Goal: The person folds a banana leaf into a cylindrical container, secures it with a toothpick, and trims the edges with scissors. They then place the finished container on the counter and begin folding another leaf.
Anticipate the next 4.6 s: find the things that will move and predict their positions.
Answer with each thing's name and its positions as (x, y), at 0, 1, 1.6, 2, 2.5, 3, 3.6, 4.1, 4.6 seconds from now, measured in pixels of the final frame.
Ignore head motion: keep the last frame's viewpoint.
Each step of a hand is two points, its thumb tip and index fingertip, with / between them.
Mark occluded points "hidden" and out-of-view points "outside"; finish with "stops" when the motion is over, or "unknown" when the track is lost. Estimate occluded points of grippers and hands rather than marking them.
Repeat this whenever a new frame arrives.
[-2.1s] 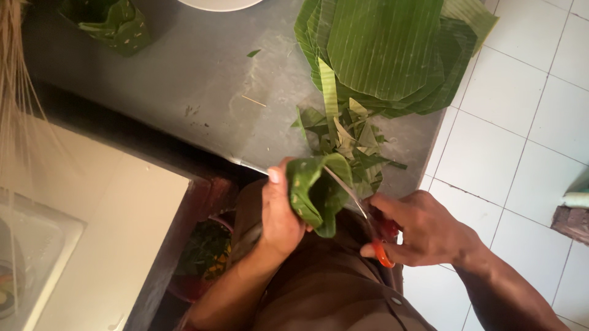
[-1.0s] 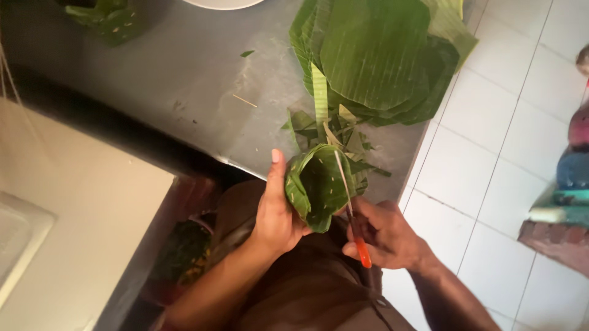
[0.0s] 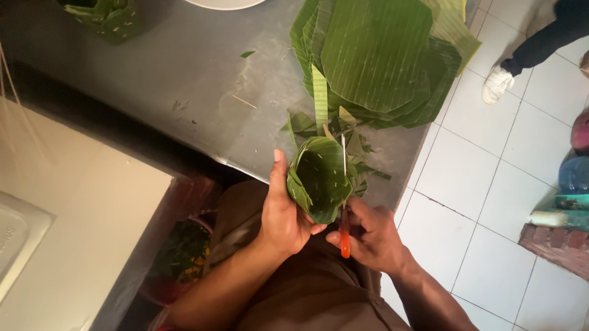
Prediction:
folded banana leaf cup: (319, 178) (289, 187) (291, 188) (289, 188) (289, 190) (305, 189) (316, 178) (316, 177) (294, 179)
orange-handled scissors: (345, 200) (351, 218) (337, 219) (336, 217) (338, 216) (343, 216) (344, 200) (341, 198) (357, 192)
left hand: (273, 155)/(326, 168) (237, 166)/(286, 158) (237, 175)/(286, 157) (236, 173)/(286, 159) (232, 173)/(286, 159) (262, 175)/(300, 161) (265, 171)/(310, 173) (262, 168)/(314, 173) (251, 155)/(302, 154)
right hand: (329, 234)/(334, 203) (346, 258)/(355, 218) (332, 260)/(346, 223) (336, 260)/(348, 225) (337, 258)/(346, 222) (340, 256)/(345, 223) (332, 239)/(339, 203) (328, 235)/(335, 199) (345, 228)/(349, 203)

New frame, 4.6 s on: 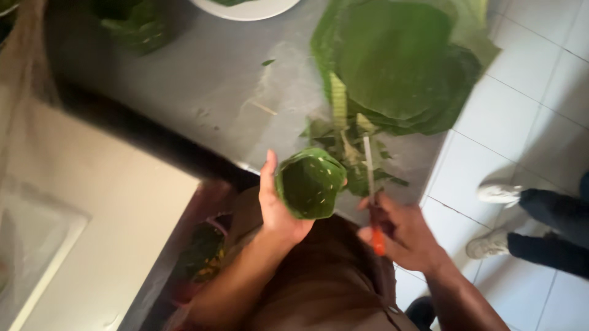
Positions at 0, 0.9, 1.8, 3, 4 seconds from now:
folded banana leaf cup: (310, 184) (299, 188) (324, 210) (320, 191) (319, 181)
orange-handled scissors: (373, 198) (371, 183) hidden hidden hidden
left hand: (268, 160)/(318, 160) (255, 153)/(306, 153) (287, 163)/(323, 165) (299, 191)/(311, 151) (300, 203)/(299, 140)
right hand: (360, 233)/(364, 208) (372, 214)/(386, 183) (320, 190)/(313, 171) (332, 180)/(340, 156) (339, 166)/(338, 145)

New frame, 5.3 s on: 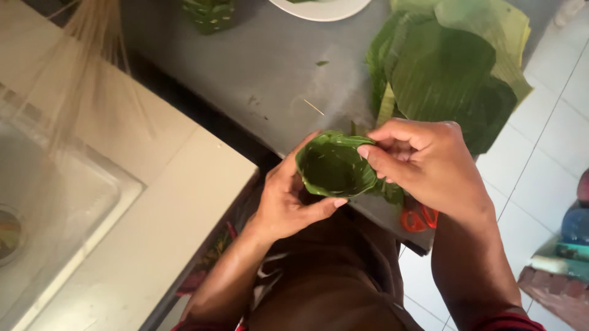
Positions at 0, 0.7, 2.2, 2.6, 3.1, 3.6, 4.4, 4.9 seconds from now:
folded banana leaf cup: (337, 165) (278, 38) outside outside outside outside outside outside
left hand: (344, 200)/(324, 132) (331, 170)/(293, 125) (317, 166)/(308, 135) outside outside outside outside outside
right hand: (367, 150)/(367, 145) (308, 20)/(311, 26) (330, 295)/(298, 280) (347, 282)/(351, 283) (344, 275)/(340, 274) (338, 233)/(325, 228) (340, 237)/(331, 224) (345, 237)/(345, 240)

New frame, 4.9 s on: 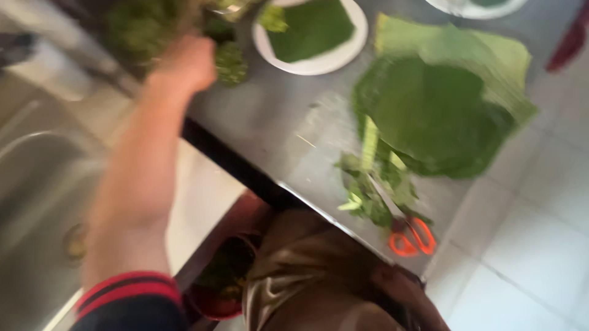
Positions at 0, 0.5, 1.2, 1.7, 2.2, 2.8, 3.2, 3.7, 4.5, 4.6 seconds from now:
orange-handled scissors: (401, 219) (401, 219) (425, 212) (442, 129) stops
pile of banana leaf scraps: (375, 187) (375, 187) (375, 187) (378, 192) (361, 192) (363, 179) (255, 271) hidden hidden hidden
left hand: (206, 61)/(209, 50) (368, 113)/(363, 77) (337, 174)/(304, 129) (371, 229)/(357, 158) (369, 207)/(363, 169) (384, 185)/(373, 162) (241, 256)/(255, 244) (212, 273)/(229, 268) (269, 281)/(264, 268) (276, 275)/(263, 255)
right hand: (360, 268)/(362, 272) (484, 234)/(492, 241) (423, 235)/(442, 196) (394, 209)/(428, 172) (355, 216)/(372, 165) (367, 184)/(369, 177) (229, 266)/(227, 250) (294, 286)/(286, 255) (324, 297)/(319, 271) (341, 287)/(339, 257)

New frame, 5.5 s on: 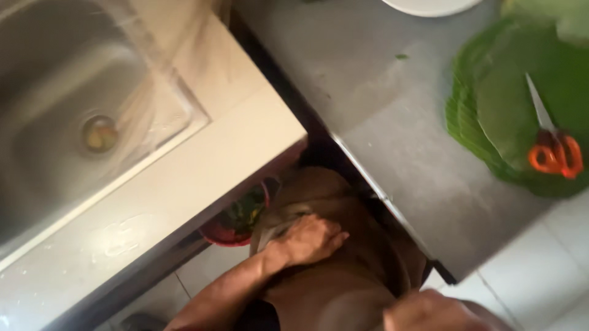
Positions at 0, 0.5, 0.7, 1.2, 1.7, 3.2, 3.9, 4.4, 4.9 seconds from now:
orange-handled scissors: (549, 133) (549, 133) (549, 133) (537, 132) (511, 154) (587, 159) stops
banana leaf sheet with pale underside: (534, 106) (534, 106) (534, 106) (534, 106) (518, 97) (365, 198) (370, 198) (349, 222) (325, 169)
dark green banana leaf sheet: hidden hidden hidden hidden hidden (527, 92) (519, 101) (391, 145) (371, 200)
left hand: (341, 242)/(332, 238) (356, 244)/(344, 230) (362, 249)/(347, 240) (412, 187)/(447, 148) (456, 147)/(467, 128) (318, 192)/(325, 181) (328, 191)/(336, 189) (327, 189)/(336, 188) (336, 197)/(342, 194)
right hand: outside (354, 327)/(348, 313) (353, 311)/(353, 303) (505, 152)/(553, 124) (489, 157)/(528, 142) (489, 103)/(496, 114) (453, 98)/(495, 79) (404, 211)/(401, 199) (397, 268)/(394, 249)

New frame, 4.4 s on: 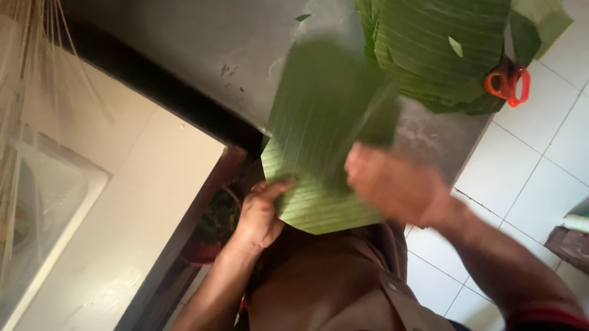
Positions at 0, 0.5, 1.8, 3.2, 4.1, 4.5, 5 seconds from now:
banana leaf sheet with pale underside: (318, 207) (274, 166) (275, 177) (276, 180) (278, 177) (278, 182) (272, 185)
dark green banana leaf sheet: (329, 115) (331, 175) (330, 180) (354, 194) (355, 176) (355, 176) (349, 159)
dark green banana leaf sheet: hidden hidden hidden (296, 137) (311, 241) (314, 243) (323, 236)
left hand: (286, 179)/(296, 173) (298, 185)/(303, 177) (304, 195)/(309, 179) (294, 197)/(303, 180) (303, 205)/(307, 190) (300, 207)/(306, 191) (296, 201)/(300, 188)
right hand: (365, 175)/(358, 164) (377, 230)/(368, 215) (360, 225)/(345, 167) (408, 155)/(389, 151) (317, 225)/(309, 214) (324, 241)/(314, 225) (432, 169)/(427, 172)

